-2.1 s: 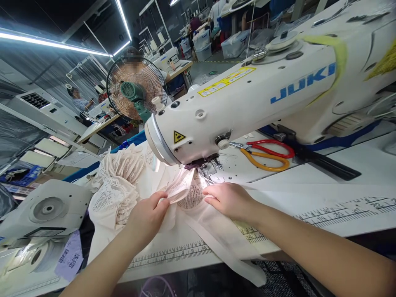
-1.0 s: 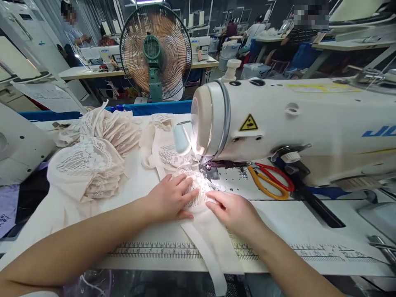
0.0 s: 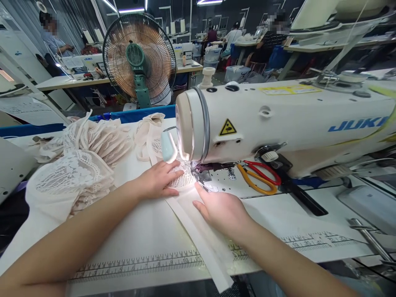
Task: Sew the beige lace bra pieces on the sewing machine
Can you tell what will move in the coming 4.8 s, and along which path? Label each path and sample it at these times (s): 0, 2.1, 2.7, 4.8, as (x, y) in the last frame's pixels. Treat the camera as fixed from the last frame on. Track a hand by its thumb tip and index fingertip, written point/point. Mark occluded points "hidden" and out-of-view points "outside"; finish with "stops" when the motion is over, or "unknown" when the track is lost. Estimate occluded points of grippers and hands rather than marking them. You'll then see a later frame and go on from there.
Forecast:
beige lace bra piece: (180, 179) (171, 163) (162, 146) (174, 149)
beige lace bra piece: (59, 177) (59, 177) (59, 177) (50, 194)
left hand: (178, 194)/(182, 173) (206, 254)/(205, 226) (195, 211)/(200, 204) (56, 162)/(53, 165)
right hand: (199, 201)/(197, 184) (236, 261)/(224, 246) (212, 219)/(205, 203) (202, 207)/(198, 195)

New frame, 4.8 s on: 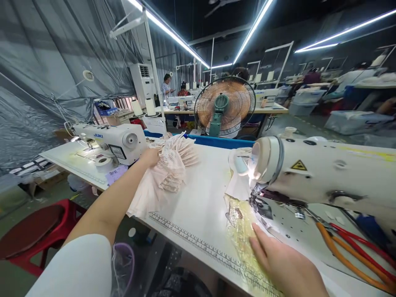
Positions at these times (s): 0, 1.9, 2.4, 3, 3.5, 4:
beige lace bra piece: (155, 165) (250, 277) (245, 257) (248, 271) (253, 282) (267, 291)
right hand: (255, 237)/(252, 227) outside outside outside (274, 272)/outside (273, 265)/(289, 289)

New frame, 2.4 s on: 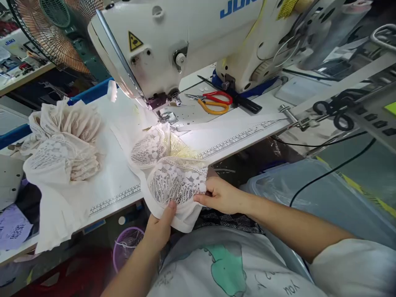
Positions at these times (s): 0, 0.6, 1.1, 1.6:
beige lace bra piece: (166, 172) (162, 183) (172, 182) (180, 177)
left hand: (172, 201)/(168, 186) (141, 176)/(145, 175) (157, 173)/(163, 178) (176, 171)/(174, 182)
right hand: (194, 201)/(204, 207) (195, 196)/(196, 192) (177, 165)/(190, 167) (176, 160)/(187, 164)

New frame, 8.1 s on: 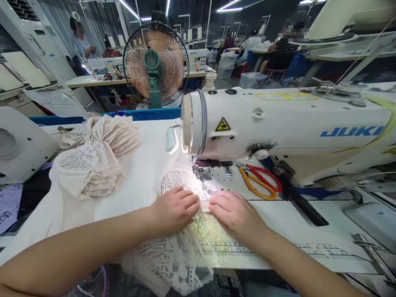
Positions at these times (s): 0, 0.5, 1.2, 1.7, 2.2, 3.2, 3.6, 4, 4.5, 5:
beige lace bra piece: (170, 227) (170, 216) (170, 201) (169, 192) (167, 193) (181, 199) (185, 203) (186, 201) (186, 196) (185, 190)
left hand: (193, 219)/(200, 208) (195, 201)/(199, 202) (189, 179)/(195, 181) (187, 170)/(191, 171) (185, 179)/(182, 181) (182, 186)/(182, 189) (190, 188)/(185, 189) (193, 185)/(189, 184) (186, 182)/(189, 177) (184, 201)/(184, 173)
right hand: (215, 206)/(211, 212) (207, 199)/(204, 206) (209, 200)/(203, 199) (210, 200)/(203, 199) (200, 220)/(191, 201) (195, 209)/(199, 223) (198, 203)/(203, 216) (199, 200)/(208, 211) (206, 200)/(199, 204) (209, 206)/(199, 197)

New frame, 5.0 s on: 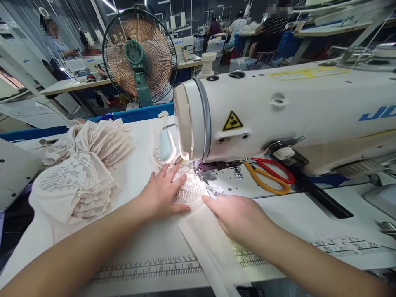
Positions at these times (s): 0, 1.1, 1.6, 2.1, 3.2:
beige lace bra piece: (189, 196) (190, 179) (186, 178) (184, 171) (178, 161)
left hand: (190, 209)/(185, 177) (184, 181)/(182, 164) (209, 246)/(211, 218) (201, 222)/(206, 204) (192, 192)/(194, 193)
right hand: (218, 212)/(206, 202) (240, 229)/(212, 214) (242, 246)/(225, 243) (239, 224)/(221, 222) (218, 220)/(200, 186)

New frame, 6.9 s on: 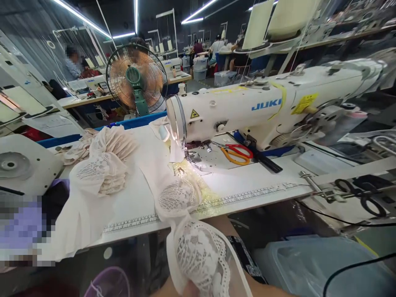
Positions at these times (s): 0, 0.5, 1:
left hand: (198, 265)/(201, 247) (187, 256)/(190, 242) (160, 198)/(159, 196)

